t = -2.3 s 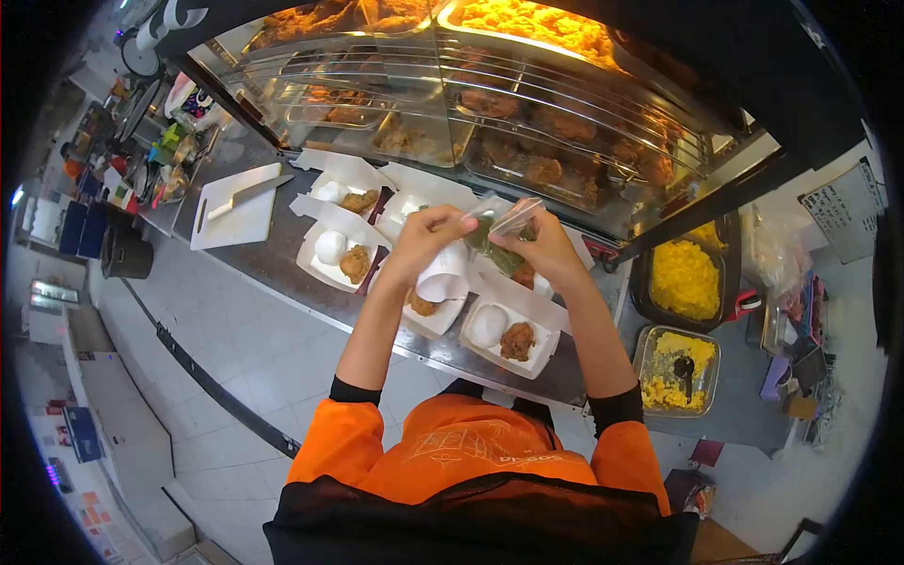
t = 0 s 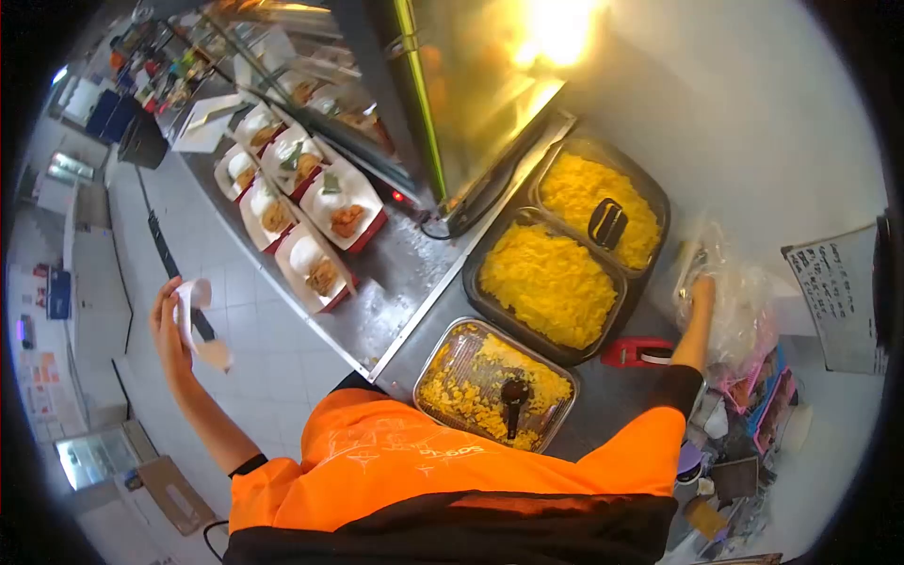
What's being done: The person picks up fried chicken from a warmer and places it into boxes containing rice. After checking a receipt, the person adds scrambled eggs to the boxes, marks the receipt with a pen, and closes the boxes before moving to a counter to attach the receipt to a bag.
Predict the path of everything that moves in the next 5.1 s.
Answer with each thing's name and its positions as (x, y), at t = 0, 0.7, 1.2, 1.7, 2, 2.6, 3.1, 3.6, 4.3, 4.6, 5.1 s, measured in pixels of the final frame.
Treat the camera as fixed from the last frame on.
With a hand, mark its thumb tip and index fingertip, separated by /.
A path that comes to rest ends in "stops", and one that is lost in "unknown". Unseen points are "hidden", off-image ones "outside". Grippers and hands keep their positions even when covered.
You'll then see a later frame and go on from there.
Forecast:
long white printed receipt: (195, 316) (191, 240) (254, 351) (393, 409) (393, 411) (394, 413) (394, 421) (342, 390) (266, 333) (260, 332) (436, 447)
black serving scoop: (513, 403) (513, 403) (514, 398) (560, 394) (487, 351) (487, 351) (455, 388) (497, 385) (371, 208) (440, 267) hidden
clear packet of green leaves: hidden (323, 282) (314, 250) stops
portion of scrambled egg: hidden hidden hidden hidden hidden hidden (438, 389) (482, 369) (359, 224) (365, 217) (365, 217)
left hand: (173, 294)/(177, 281) (182, 221)/(191, 213) (297, 341)/(311, 336) (426, 382)/(431, 360) (427, 384)/(434, 359) (424, 388)/(428, 360) (422, 388)/(432, 373) (359, 297)/(355, 273) (287, 297)/(291, 283) (283, 294)/(285, 275) (429, 419)/(441, 387)
right hand: (684, 316)/(687, 317) (292, 308)/(294, 286) (501, 413)/(513, 413) (528, 414)/(556, 411) (473, 385)/(499, 374) (476, 393)/(487, 369) (451, 406)/(457, 393) (490, 397)/(483, 386) (363, 234)/(365, 209) (410, 291)/(428, 279) (431, 486)/(468, 460)

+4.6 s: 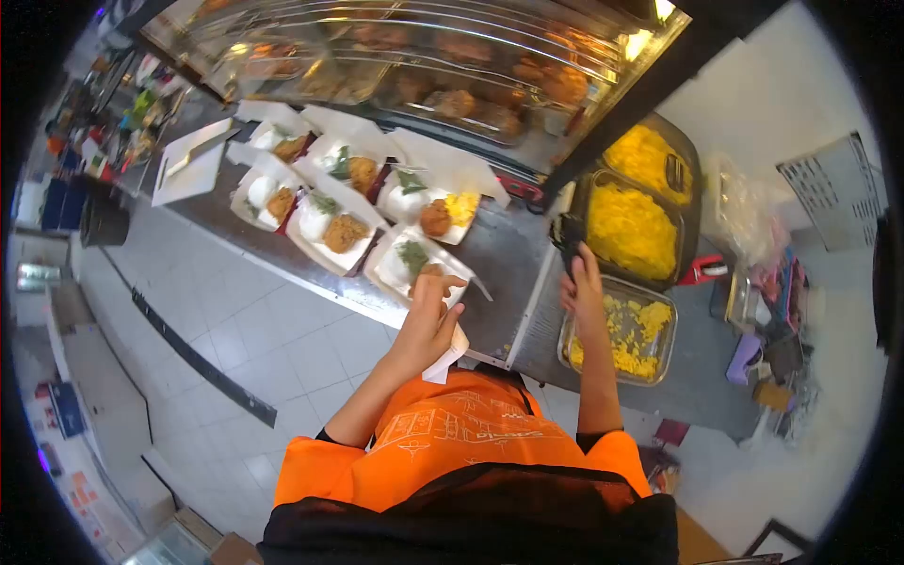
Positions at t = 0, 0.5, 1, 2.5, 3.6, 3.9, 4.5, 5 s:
long white printed receipt: (446, 356) (707, 352) (774, 400) (775, 448) (785, 442) (786, 438) (779, 376) (778, 352)
black serving scoop: (568, 236) hidden hidden (611, 318) stops
small packet of orange-red sauce: hidden hidden hidden hidden hidden hidden (811, 325) (767, 281)
left hand: (461, 303)/(461, 280) (698, 334)/(711, 303) (775, 379)/(783, 351) (737, 478)/(781, 430) (745, 478)/(780, 420) (752, 468)/(782, 417) (772, 391)/(783, 359) (777, 366)/(777, 337)
right hand: (577, 261)/(575, 247) (703, 387)/(712, 356) (766, 409)/(787, 383) (771, 455)/(807, 429) (792, 439)/(821, 417) (792, 439)/(817, 417) (791, 354)/(798, 338) (769, 276)/(768, 277)

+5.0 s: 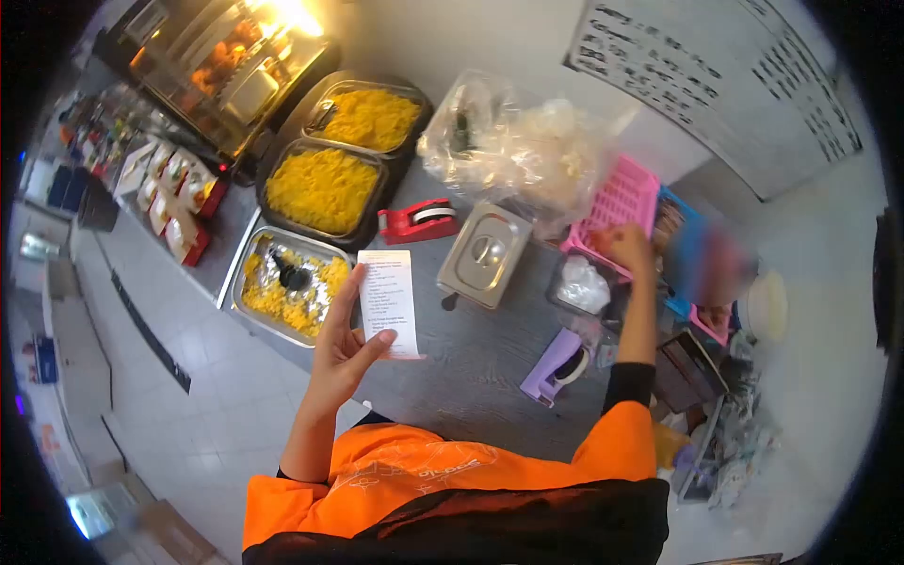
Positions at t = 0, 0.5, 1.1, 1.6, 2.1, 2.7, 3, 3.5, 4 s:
long white printed receipt: (387, 304) (218, 313) (135, 298) (253, 338) (406, 380) (427, 383) (430, 389) (422, 399) (426, 388)
small packet of orange-red sauce: (603, 242) (359, 230) (191, 176) (191, 176) hidden hidden hidden hidden hidden
left hand: (393, 335)/(360, 267) (228, 332)/(195, 293) (134, 304)/(129, 293) (241, 353)/(247, 314) (393, 409)/(402, 384) (422, 412)/(425, 382) (421, 406)/(426, 386) (419, 422)/(431, 406) (428, 408)/(437, 392)
right hand: (608, 235)/(609, 239) (336, 224)/(339, 213) (149, 215)/(157, 204) (270, 325)/(272, 316) (457, 346)/(469, 332) (441, 389)/(455, 374) (451, 433)/(462, 425) outside unknown

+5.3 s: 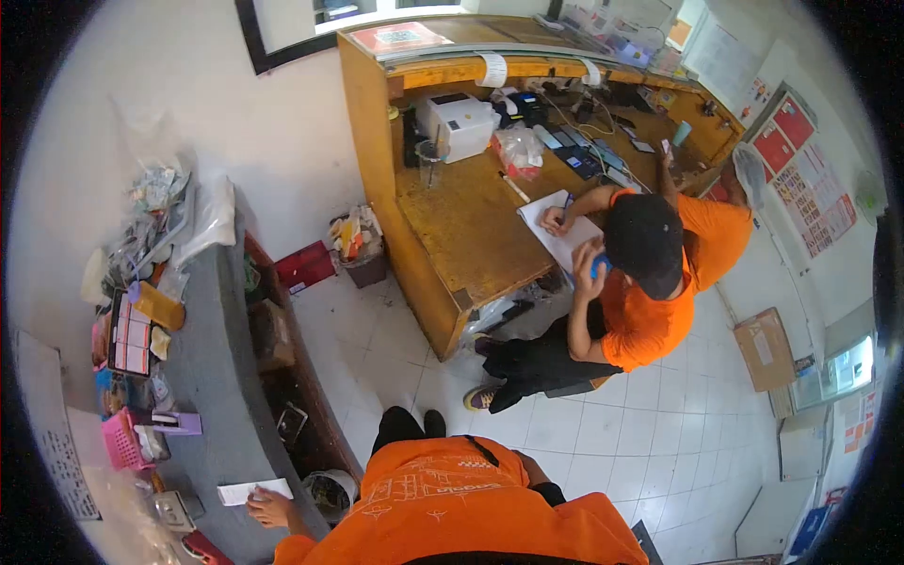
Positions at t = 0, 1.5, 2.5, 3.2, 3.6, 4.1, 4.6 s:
long white printed receipt: (254, 492) (255, 489) (248, 486) (229, 502) stops
blue ballpoint pen: (565, 212) (565, 212) (311, 376) (239, 484) (248, 470) (253, 458) (267, 461)
left hand: (256, 489)/(248, 498) (260, 483)/(245, 492) (258, 491)/(240, 492) (240, 505)/(223, 510) stops
right hand: (530, 406)/(522, 401) (480, 427)/(485, 436) (256, 386)/(253, 395) (220, 503)/(214, 502) (223, 498)/(216, 497) (223, 490)/(216, 488) (229, 493)/(223, 491)

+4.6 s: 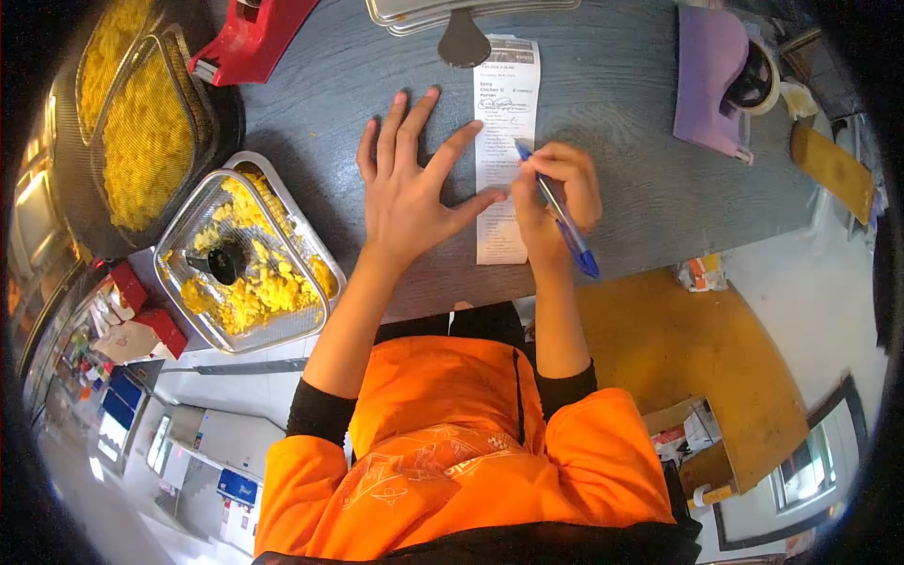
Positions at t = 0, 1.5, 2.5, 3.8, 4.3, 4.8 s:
long white printed receipt: (504, 153) (502, 173) (499, 172) (539, 248) (524, 276) hidden
blue ballpoint pen: (558, 210) (530, 223) (551, 225) (562, 228) (576, 236) (569, 259)
left hand: (496, 194)/(477, 129) (488, 197)/(478, 128) (499, 210)/(476, 128) (500, 226)/(480, 129) (499, 231)/(479, 128) unknown
right hand: (527, 167)/(543, 165) (510, 193)/(520, 184) (528, 194)/(530, 186) (549, 198)/(547, 192) (565, 205)/(559, 200) (544, 228)/(542, 229)

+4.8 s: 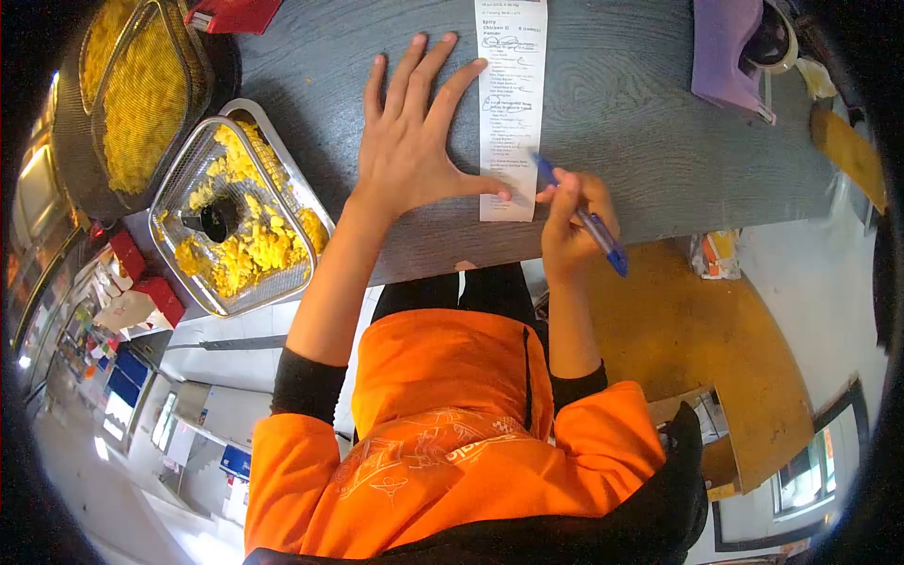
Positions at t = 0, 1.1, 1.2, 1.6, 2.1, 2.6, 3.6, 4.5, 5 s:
blue ballpoint pen: (581, 213) (559, 222) (553, 223) (571, 231) (586, 241) (530, 163) stops
white and red meal box with chicken and rice: (145, 307) (145, 307) (145, 307) (145, 307) (145, 307) (145, 307) (161, 325) (163, 302) (157, 304)
right hand: (553, 177)/(551, 179) (540, 191)/(543, 187) (532, 193)/(534, 189) (553, 201)/(546, 200) (569, 217)/(563, 214) (538, 176)/(505, 138) (165, 376)/(149, 357) (163, 291)/(163, 275) (134, 297)/(131, 291)

